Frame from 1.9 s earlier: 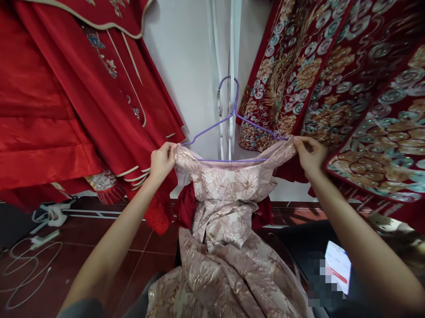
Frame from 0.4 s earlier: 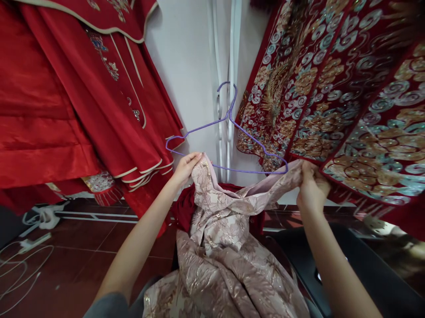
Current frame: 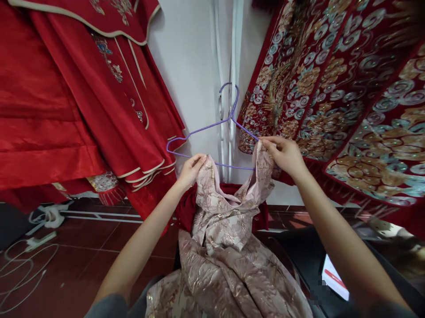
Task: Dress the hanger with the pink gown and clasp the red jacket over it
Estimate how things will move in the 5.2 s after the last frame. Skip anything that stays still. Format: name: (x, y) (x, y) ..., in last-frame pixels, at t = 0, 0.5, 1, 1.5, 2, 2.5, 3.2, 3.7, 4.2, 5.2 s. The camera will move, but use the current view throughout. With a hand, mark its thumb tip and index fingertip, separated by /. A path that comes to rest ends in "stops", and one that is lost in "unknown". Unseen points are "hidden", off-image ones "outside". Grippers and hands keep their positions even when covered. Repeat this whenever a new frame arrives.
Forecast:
pink brocade gown: (224, 230) (223, 230) (224, 229) (224, 227) (220, 254) stops
red jacket with flower clasps: (187, 208) (187, 208) (187, 208) (187, 208) (185, 204) (182, 196) (231, 152) (231, 155) (229, 155) (231, 169)
left hand: (208, 158)/(209, 160) (165, 160)/(166, 161) (166, 159)/(167, 160) (188, 146)/(189, 146) (185, 195)/(189, 187) (181, 163)/(180, 166) (152, 124)/(152, 124) (193, 146)/(190, 151) (193, 160)/(185, 163) (228, 175)/(228, 171)
right hand: (262, 142)/(258, 142) (267, 141)/(264, 141) (268, 141)/(265, 140) (271, 146)/(270, 136) unknown

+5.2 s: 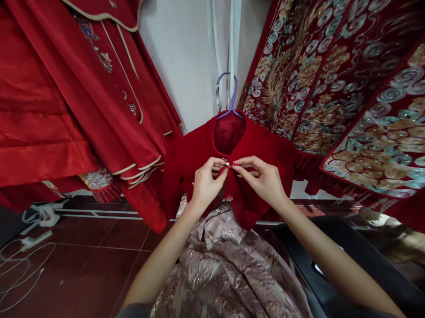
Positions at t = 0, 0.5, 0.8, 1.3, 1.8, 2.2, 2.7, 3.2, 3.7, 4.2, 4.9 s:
red jacket with flower clasps: (230, 163) (227, 164) (228, 165) (229, 164) (229, 167) (228, 171) (226, 173) (224, 169) (223, 169) (223, 168) (227, 171)
left hand: (227, 170)/(226, 165) (230, 170)/(228, 169) (229, 169)/(230, 168) (231, 168)/(233, 168) (223, 183)/(232, 178) (221, 202)/(221, 202) (214, 195)/(207, 185) (211, 189)/(204, 179) (205, 184)/(204, 178) (204, 186)/(204, 180) (206, 208)/(194, 193)
right hand: (237, 169)/(234, 164) (236, 166)/(233, 160) (234, 167)/(235, 159) (233, 173)/(237, 155) (248, 193)/(248, 185) (230, 200)/(231, 191) (223, 197)/(230, 194) (212, 184)/(214, 176) (211, 181)/(210, 178) (212, 181)/(210, 178) (221, 207)/(223, 203)

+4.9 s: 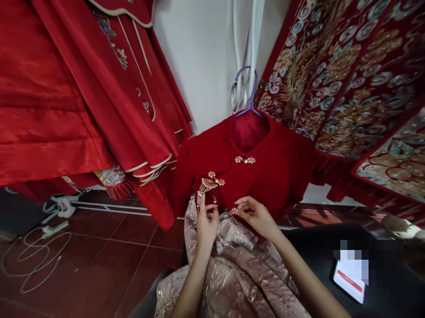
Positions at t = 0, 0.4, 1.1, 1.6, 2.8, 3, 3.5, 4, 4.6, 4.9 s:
left hand: (217, 210)/(205, 193) (218, 209)/(207, 191) (222, 209)/(216, 199) (223, 208)/(219, 198) (214, 207)/(216, 200) (213, 206)/(215, 202) (221, 206)/(222, 203) stops
right hand: (235, 210)/(236, 205) (234, 211)/(234, 207) (233, 210)/(230, 211) (230, 204)/(223, 196) (231, 199)/(226, 195) (238, 199)/(232, 196) (230, 206)/(230, 203) stops

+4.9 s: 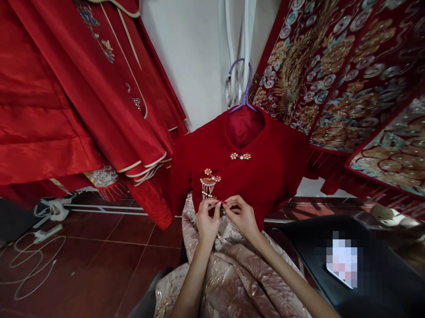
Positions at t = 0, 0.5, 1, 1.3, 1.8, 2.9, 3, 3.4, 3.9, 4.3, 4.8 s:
red jacket with flower clasps: (239, 171) (240, 171) (241, 172) (242, 171) (243, 171) (249, 171) (250, 171) (251, 171) (252, 165) (247, 134) (241, 143)
left hand: (219, 204)/(218, 203) (219, 204)/(218, 203) (213, 182)/(214, 177) (215, 180)/(215, 176) (215, 179)/(216, 175) (245, 159)/(245, 156) (244, 161)/(245, 159) (241, 155)/(241, 157) (219, 153)/(226, 142) (187, 141)/(191, 118) (178, 138)/(180, 130)
right hand: (224, 205)/(227, 203) (224, 206)/(227, 204) (244, 218)/(246, 214) (245, 217)/(247, 214) (243, 217)/(245, 214) (243, 216)/(246, 216) (243, 212)/(243, 212) (244, 202)/(243, 203) (250, 152)/(258, 125) (292, 147)/(294, 125) unknown

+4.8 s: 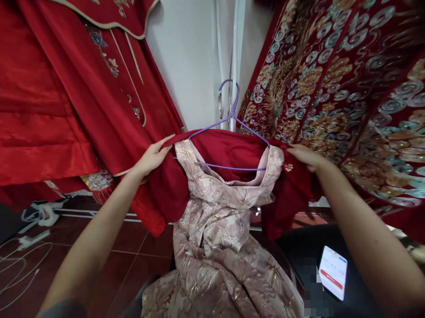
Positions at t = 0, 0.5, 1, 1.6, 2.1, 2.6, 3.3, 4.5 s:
pink brocade gown: (218, 234) (218, 234) (220, 232) (218, 232) (223, 245) (220, 237) stops
red jacket with flower clasps: (229, 153) (225, 177) (183, 208) stops
left hand: (173, 146)/(176, 139) (194, 183)/(196, 191) (189, 146)/(190, 139) (178, 162)/(178, 171) (225, 182)/(224, 193) (196, 151)/(198, 157) (196, 148)/(198, 155) (170, 159)/(173, 162)

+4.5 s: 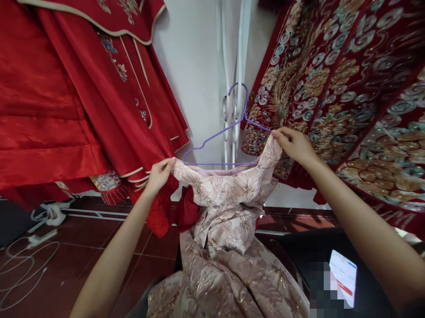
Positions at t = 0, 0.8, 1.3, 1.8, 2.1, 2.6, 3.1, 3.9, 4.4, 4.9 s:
red jacket with flower clasps: (188, 210) (188, 210) (189, 202) (189, 197) (232, 167) (236, 159) (234, 155) (236, 153) (242, 171) (238, 171)
left hand: (176, 160)/(179, 162) (194, 158)/(192, 156) unknown
right hand: (273, 133)/(271, 135) (300, 159)/(297, 151) unknown

